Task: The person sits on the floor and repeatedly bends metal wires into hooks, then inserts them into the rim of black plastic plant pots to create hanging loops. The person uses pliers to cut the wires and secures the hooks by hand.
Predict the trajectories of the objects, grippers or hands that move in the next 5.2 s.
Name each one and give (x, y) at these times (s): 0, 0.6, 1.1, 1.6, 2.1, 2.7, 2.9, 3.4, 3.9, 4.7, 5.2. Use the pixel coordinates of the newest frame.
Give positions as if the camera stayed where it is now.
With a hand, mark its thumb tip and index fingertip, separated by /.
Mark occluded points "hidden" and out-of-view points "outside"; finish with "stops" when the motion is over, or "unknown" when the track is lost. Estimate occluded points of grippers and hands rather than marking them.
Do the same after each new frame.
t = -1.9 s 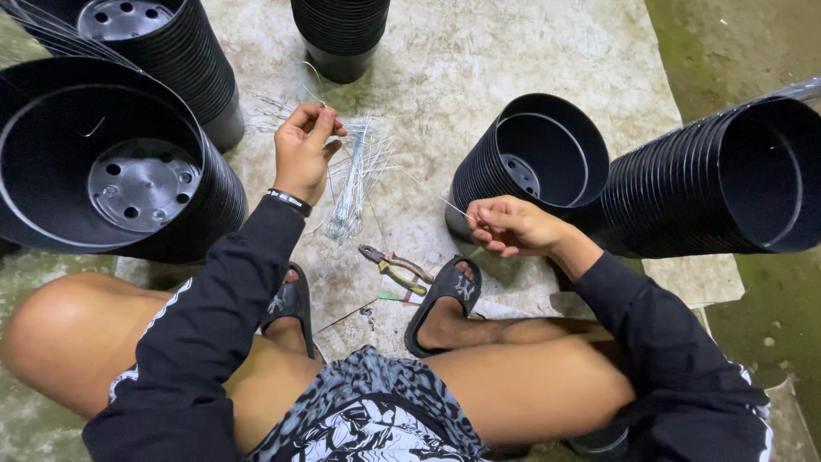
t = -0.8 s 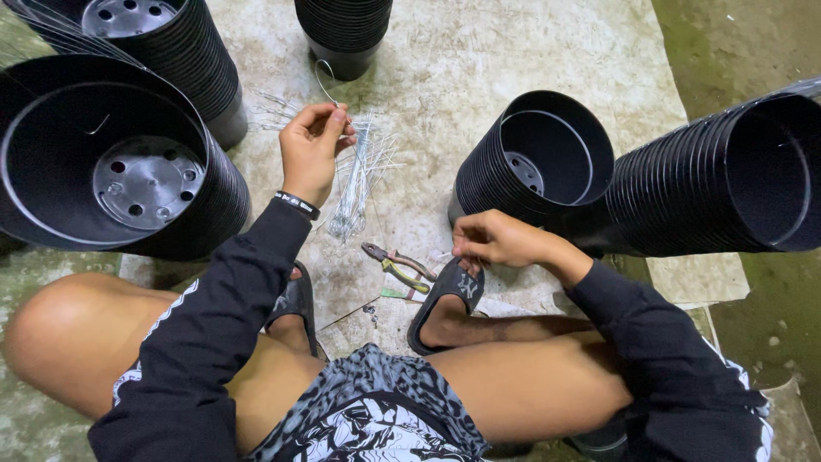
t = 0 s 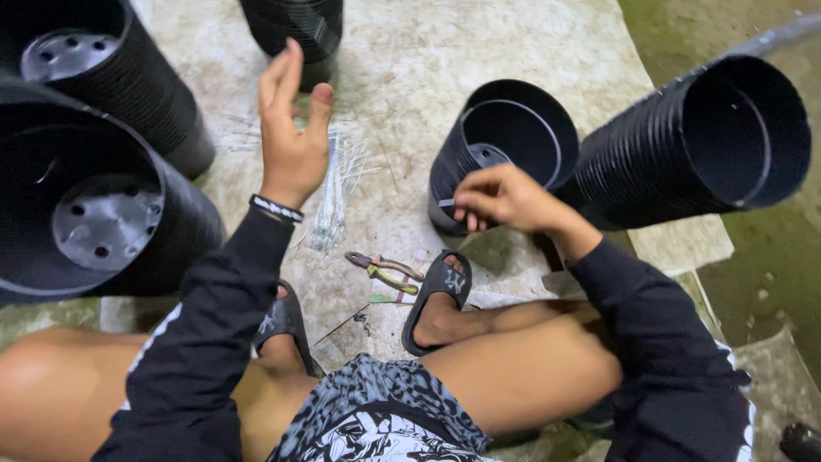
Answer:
three-strand wire hanger: (385, 109) (578, 31) (570, 27) outside outside outside outside (353, 17) (381, 7) (399, 2) (363, 30)
black plastic plant pot: (513, 141) (511, 139) (512, 136) (495, 106) (352, 179) (328, 203) (328, 209) (328, 209) (345, 207) (348, 214) (348, 214)
left hand: (327, 93)/(304, 61) (479, 177)/(488, 167) (487, 185)/(488, 174) (481, 211)/(493, 202) (356, 273)/(381, 248) (353, 290)/(356, 263) (229, 176)/(225, 161) (227, 150)/(249, 149) (287, 123)/(288, 98) (297, 73)/(312, 73) (277, 135)/(285, 131)
right hand: (462, 199)/(459, 210) (577, 100)/(570, 110) (572, 91)/(565, 101) (567, 55)/(559, 67) (480, 99)/(473, 109) (447, 144)/(448, 156) (446, 160)/(448, 172) (449, 151)/(446, 159) (463, 162)/(462, 169) (473, 149)/(469, 155) (463, 183)/(454, 180)

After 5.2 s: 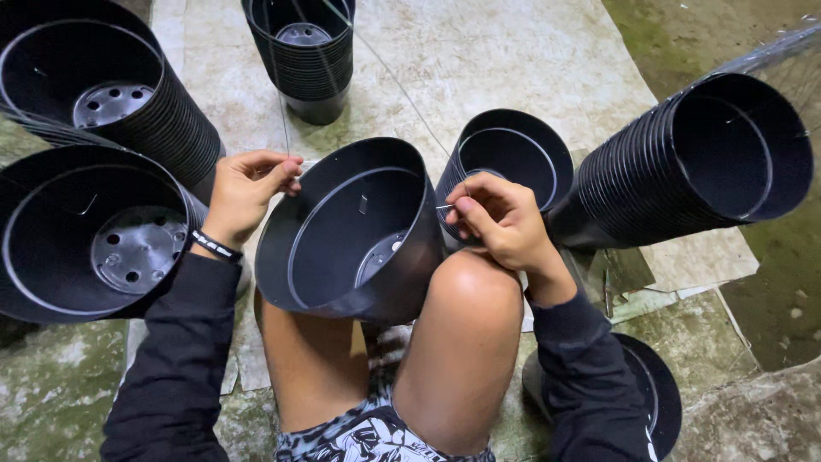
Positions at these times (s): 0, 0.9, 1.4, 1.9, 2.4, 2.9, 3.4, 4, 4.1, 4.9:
three-strand wire hanger: (366, 71) (349, 77) (347, 78) (376, 60) (365, 64) (402, 68) (346, 68) (327, 66) (329, 65) (355, 70)
black plastic plant pot: (353, 234) (353, 230) (353, 232) (359, 223) (335, 224) (320, 222) stops
left hand: (292, 165)/(299, 162) (310, 161)/(318, 158) (310, 162)/(318, 159) (307, 170)/(310, 167) (281, 198)/(282, 200) (269, 193)/(268, 196) (268, 176)/(269, 175) stops
right hand: (461, 203)/(453, 201) (454, 200)/(447, 200) (454, 198)/(447, 199) (454, 175)/(451, 184) (413, 157)/(410, 165) (399, 145)/(390, 142) (395, 162)/(398, 152) (377, 176)/(396, 162) (378, 177)/(396, 161) (376, 157)/(403, 161)

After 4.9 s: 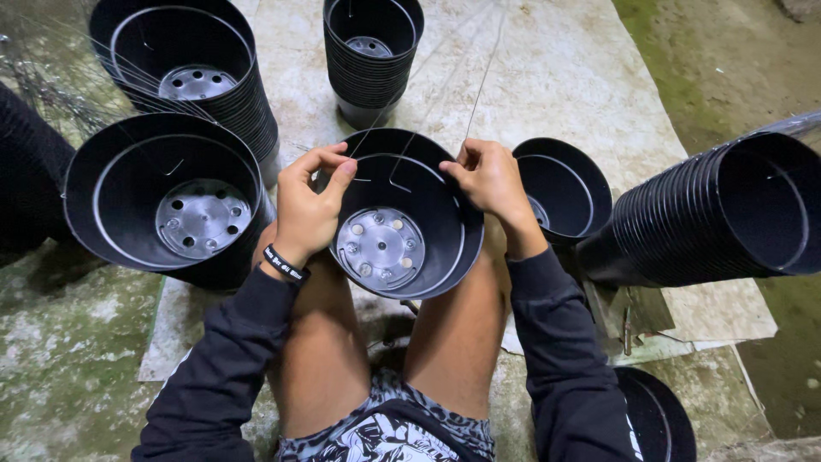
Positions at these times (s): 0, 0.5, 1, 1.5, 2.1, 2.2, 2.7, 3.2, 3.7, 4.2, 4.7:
three-strand wire hanger: (443, 83) (433, 78) (383, 80) (402, 113) (402, 106) (401, 107) (403, 108) (404, 104) (403, 104) (404, 103) (400, 109)
black plastic plant pot: (398, 214) (405, 211) (407, 218) (416, 234) (417, 233) (416, 234) (414, 235) (413, 233) (416, 233) stops
left hand: (351, 164)/(350, 165) (344, 160)/(343, 160) (342, 170)/(343, 169) (359, 204)/(362, 200) (357, 199)/(360, 196) (356, 200)/(360, 198) (355, 201)/(359, 198) (357, 199)/(359, 196) (357, 199)/(360, 197) (358, 201)/(360, 198) (371, 210)/(365, 201)
right hand: (442, 164)/(465, 171) (328, 267)/(337, 246) (439, 245)/(441, 220) (453, 259)/(458, 235) (452, 258)/(455, 234) stops

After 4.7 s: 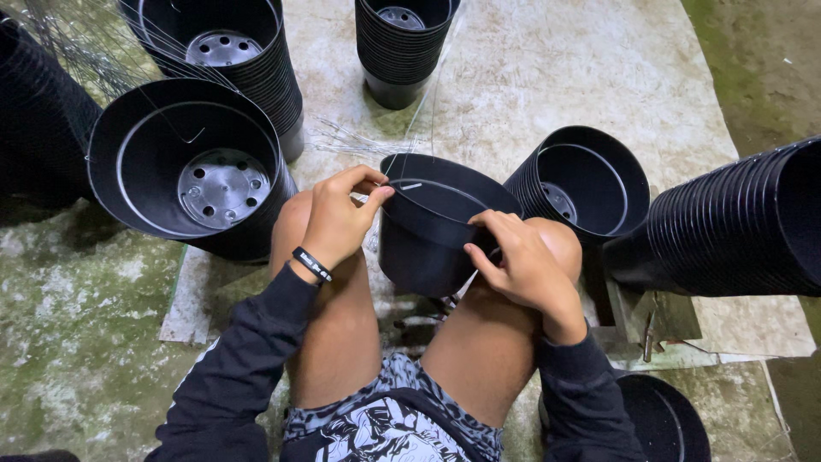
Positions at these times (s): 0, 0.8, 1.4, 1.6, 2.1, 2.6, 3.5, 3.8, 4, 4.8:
three-strand wire hanger: (430, 83) (377, 80) (376, 81) (376, 90) (383, 92) (384, 100) (342, 105) (355, 105) (361, 108) (394, 92)
black plastic plant pot: (443, 222) (425, 210) (414, 209) (417, 210) (419, 210) (417, 211) (407, 210) (405, 213) (410, 217) (411, 218)
left hand: (391, 192)/(385, 182) (407, 239)/(390, 224) (412, 247)/(393, 237) (412, 251)/(396, 236) (411, 252)/(395, 237) (416, 253)/(402, 247) (408, 248)/(403, 241) (421, 244)/(409, 242) (429, 244)/(418, 238) (423, 201)/(419, 202)
right hand: (469, 250)/(474, 225) (484, 244)/(483, 221) (419, 260)/(425, 251) (421, 260)/(426, 252) (422, 265)/(422, 257) (424, 265)/(425, 256) (408, 250)/(416, 239) (421, 238)/(427, 232) (427, 235)/(434, 230) (418, 240)/(424, 229)

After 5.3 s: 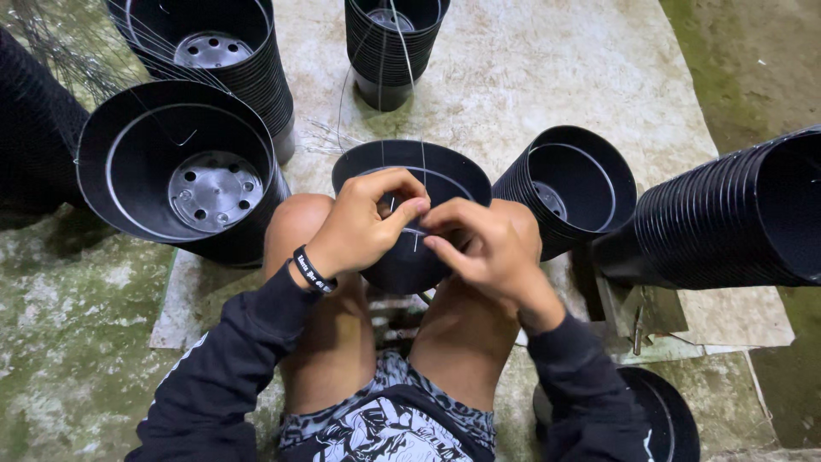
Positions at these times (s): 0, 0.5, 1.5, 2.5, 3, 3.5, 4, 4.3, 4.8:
three-strand wire hanger: (391, 90) (388, 86) (472, 57) (520, 59) (524, 77) (475, 88) (480, 84) (469, 89) (469, 91)
black plastic plant pot: (410, 214) (411, 215) (398, 104) (412, 98) (432, 138) (426, 197) (426, 205) (423, 215) (423, 219)
left hand: (422, 203)/(421, 200) (418, 212)/(430, 190) (420, 186)/(410, 188) (457, 174)/(450, 182) (407, 185)/(397, 147) (442, 208)/(418, 192) (437, 233)/(414, 217) (424, 222)/(415, 212) (417, 217)/(411, 215)
right hand: (429, 245)/(427, 227) (419, 255)/(409, 235) (447, 165)/(452, 173) (468, 159)/(463, 157) (502, 158)/(487, 146) (499, 127)/(513, 115) (426, 197)/(425, 200) stops

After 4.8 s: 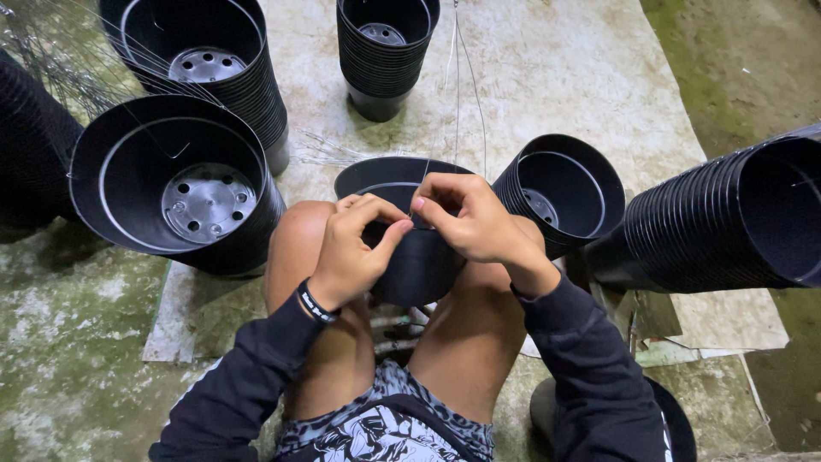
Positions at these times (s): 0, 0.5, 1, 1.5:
three-strand wire hanger: (455, 103) (440, 109) (451, 106) (434, 109)
right hand: (415, 204)/(416, 210) (405, 202)/(413, 210) (409, 206)/(414, 211) (409, 242)/(410, 230)

